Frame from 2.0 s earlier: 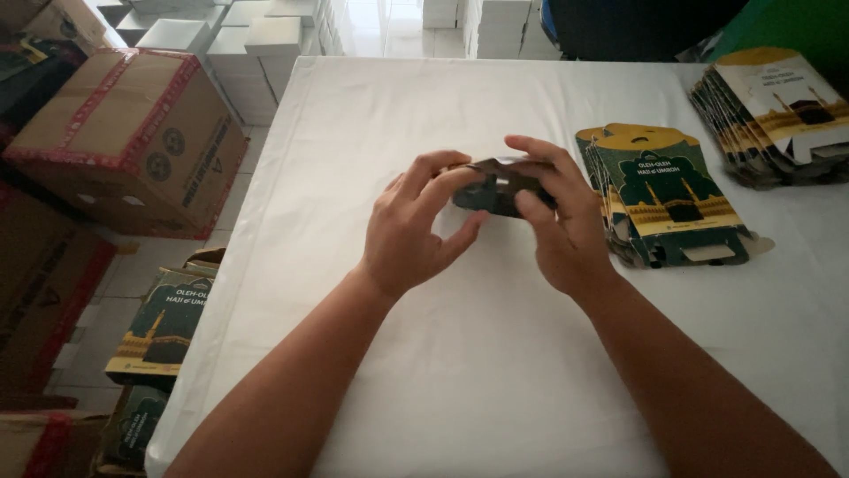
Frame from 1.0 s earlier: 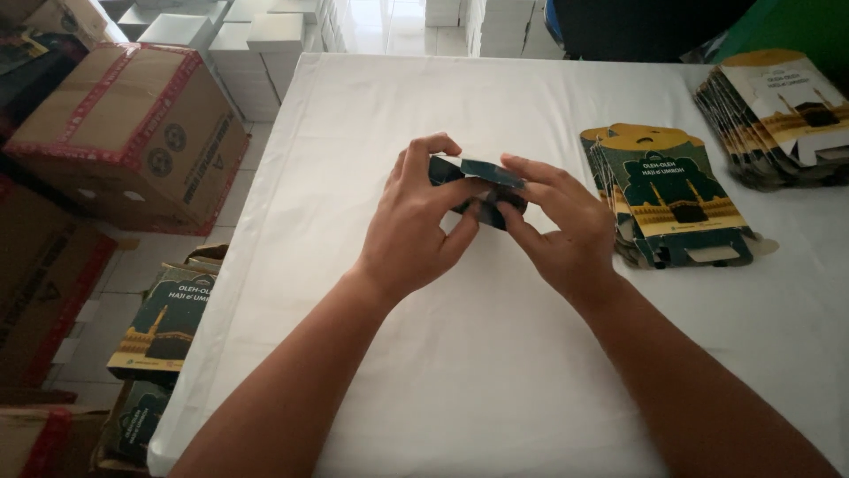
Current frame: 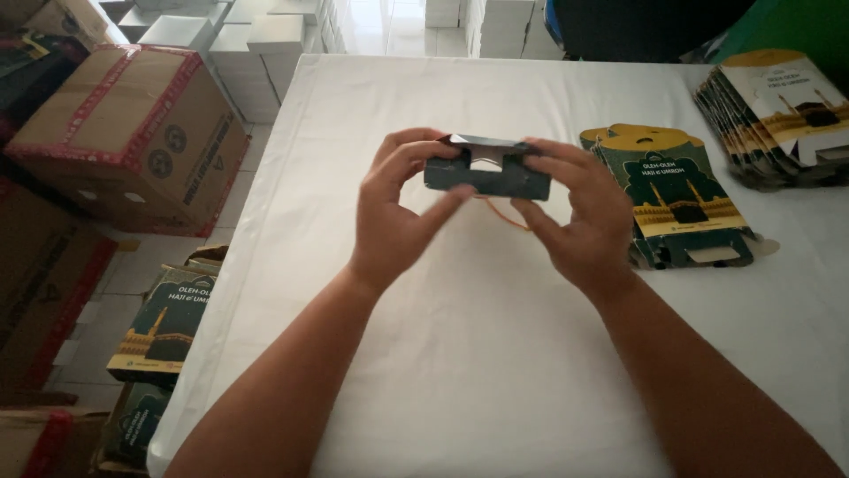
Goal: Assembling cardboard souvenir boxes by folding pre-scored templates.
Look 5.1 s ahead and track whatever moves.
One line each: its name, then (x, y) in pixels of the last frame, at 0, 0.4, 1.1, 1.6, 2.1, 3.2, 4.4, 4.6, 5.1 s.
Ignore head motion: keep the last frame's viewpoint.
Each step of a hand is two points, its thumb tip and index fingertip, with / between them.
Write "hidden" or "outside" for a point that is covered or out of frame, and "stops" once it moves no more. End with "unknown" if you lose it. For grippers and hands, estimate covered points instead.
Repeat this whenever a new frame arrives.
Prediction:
green and gold souvenir box: (487, 173) (482, 171) (501, 208) (496, 195) (498, 195) (496, 201) (505, 129) (500, 176) (469, 185)
left hand: (479, 194)/(456, 151) (462, 185)/(418, 128) (509, 273)/(498, 208) (510, 250)/(493, 205) (509, 251)/(482, 195) (506, 269)/(475, 177) (448, 165)/(402, 131) (469, 186)/(410, 121) (507, 238)/(431, 115)
right hand: (511, 195)/(530, 164) (503, 209)/(544, 157) (551, 263)/(535, 189) (502, 214)/(558, 141) (516, 202)/(548, 146) (489, 256)/(541, 170) (543, 174)/(601, 131) (533, 176)/(577, 132) (519, 188)/(507, 160)

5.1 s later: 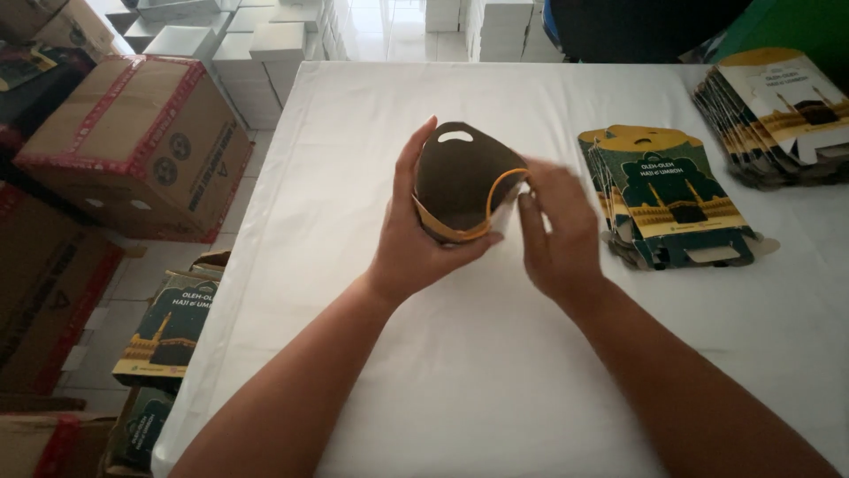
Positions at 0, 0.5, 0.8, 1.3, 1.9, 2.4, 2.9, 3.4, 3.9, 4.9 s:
green and gold souvenir box: (467, 189) (476, 223) (485, 217) (477, 210) (477, 209) (477, 214) (472, 221) (477, 218) (475, 188) (278, 197)
left hand: (505, 240)/(428, 120) (487, 255)/(505, 171) (499, 256)/(479, 156) (473, 237)/(455, 147) (442, 191)/(454, 159) (483, 228)/(446, 193) (480, 226)/(462, 210) (478, 220)/(463, 199) (447, 191)/(437, 126) (251, 226)/(215, 179)
right hand: (517, 191)/(504, 163) (515, 209)/(525, 182) (539, 225)/(538, 201) (536, 195)/(536, 187) (500, 214)/(517, 179) (491, 220)/(528, 186) (455, 243)/(468, 190) (531, 212)/(522, 188) (499, 204)/(537, 130) (483, 259)/(477, 210)

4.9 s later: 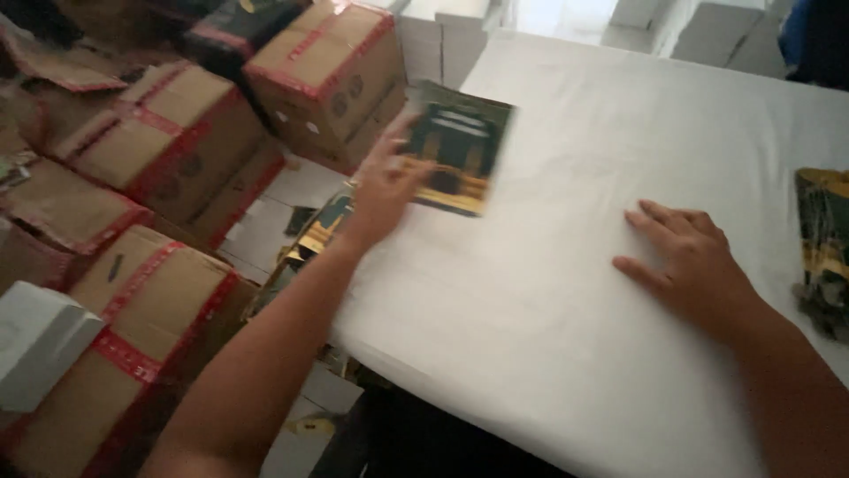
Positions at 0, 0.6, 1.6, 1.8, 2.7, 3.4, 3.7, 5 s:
green and gold souvenir box: (454, 149) (338, 215) stops
green and gold souvenir box: (832, 236) hidden outside outside (730, 121) (750, 112) (766, 130) (777, 142)
left hand: (430, 165)/(417, 119) (330, 244)/(329, 200) (630, 244)/(645, 218) (624, 238)/(632, 218) (602, 137)/(606, 127) (662, 221)/(614, 88) (663, 243)/(618, 108) (682, 236)/(700, 189)
right hand: (622, 260)/(630, 212) (608, 263)/(613, 216) (821, 234)/outside (814, 257)/outside (748, 186)/(758, 143) (634, 227)/(682, 153) (679, 210)/(795, 154) (674, 235)/(748, 198)

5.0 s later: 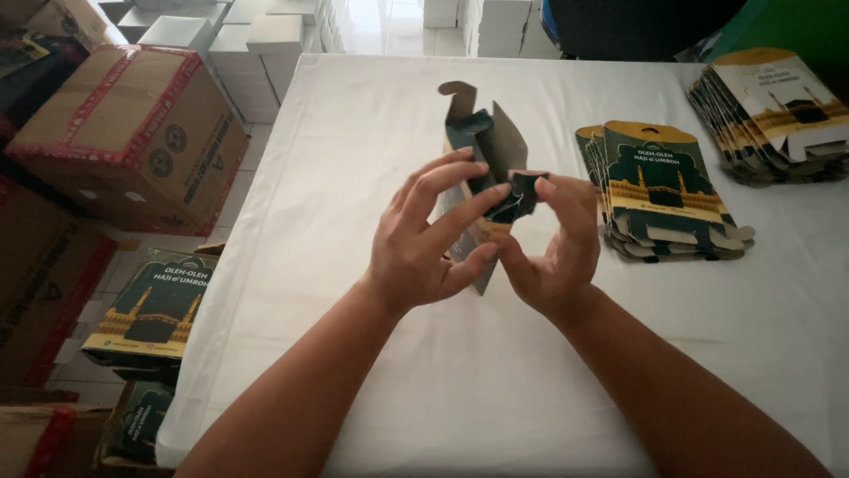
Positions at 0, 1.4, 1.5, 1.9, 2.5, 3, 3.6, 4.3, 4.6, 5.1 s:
green and gold souvenir box: (487, 186) (498, 192) (497, 193) (491, 191) (469, 184) (489, 194) (493, 226) (486, 212) (480, 190) (483, 180)
left hand: (500, 239)/(502, 191) (515, 245)/(510, 234) (516, 246)/(509, 236) (510, 243)/(501, 231) (464, 227)/(452, 180) (482, 227)/(460, 168) (504, 289)/(495, 249) (478, 242)/(476, 232) (502, 246)/(464, 183) (453, 204)/(439, 162)
right hand: (496, 237)/(540, 191) (527, 202)/(515, 188) (528, 204)/(519, 194) (520, 199)/(499, 188) (475, 249)/(515, 189) (541, 180)/(531, 142) (531, 290)/(500, 207) (502, 247)/(505, 227) (520, 247)/(505, 196) (567, 172)/(551, 155)

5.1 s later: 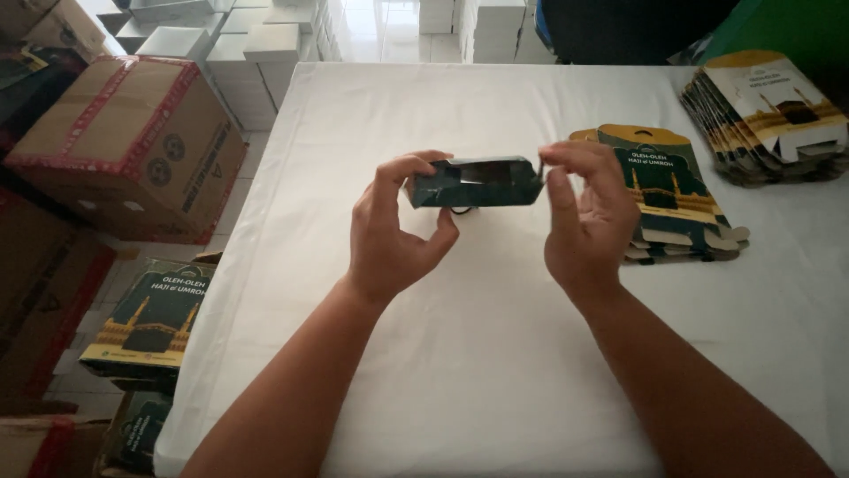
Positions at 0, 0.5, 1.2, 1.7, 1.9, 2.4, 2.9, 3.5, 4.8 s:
green and gold souvenir box: (476, 185) (476, 193) (496, 203) (497, 200) (493, 195) (476, 199) (466, 201) (452, 190) (463, 191)
left hand: (448, 209)/(432, 168) (458, 220)/(449, 171) (484, 230)/(480, 186) (490, 228)/(479, 194) (482, 220)/(471, 195) (473, 220)/(482, 193) (483, 230)/(484, 213) (469, 208)/(461, 199) (499, 259)/(436, 139)
right hand: (560, 175)/(543, 158) (515, 183)/(508, 184) (487, 204)/(495, 204) (483, 210)/(496, 220) (511, 203)/(495, 179) (503, 208)/(490, 176) (487, 213)/(469, 185) (482, 224)/(479, 185) (526, 259)/(489, 207)

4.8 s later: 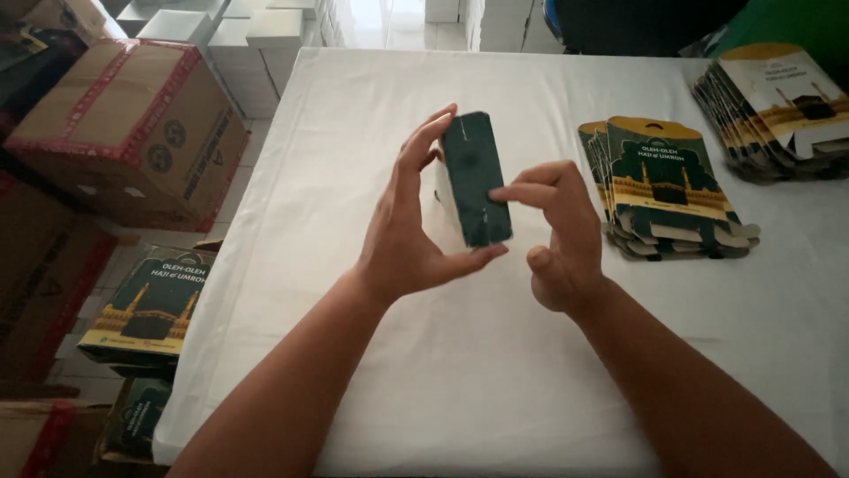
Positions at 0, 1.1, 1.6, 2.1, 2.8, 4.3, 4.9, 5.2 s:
green and gold souvenir box: (471, 181) (492, 200) (491, 187) (491, 202) (493, 204) (470, 186) (484, 211) (480, 205)
left hand: (507, 252)/(445, 126) (511, 266)/(487, 172) (515, 259)/(486, 144) (480, 231)/(457, 178) (502, 256)/(473, 186) (502, 243)/(421, 103) (474, 220)/(478, 159) (501, 257)/(461, 160)
right hand: (536, 252)/(497, 198) (514, 207)/(531, 184) (477, 229)/(530, 147) (501, 231)/(549, 160) (489, 241)/(528, 193) (530, 183)/(516, 151) (516, 205)/(503, 197) (531, 223)/(530, 194)

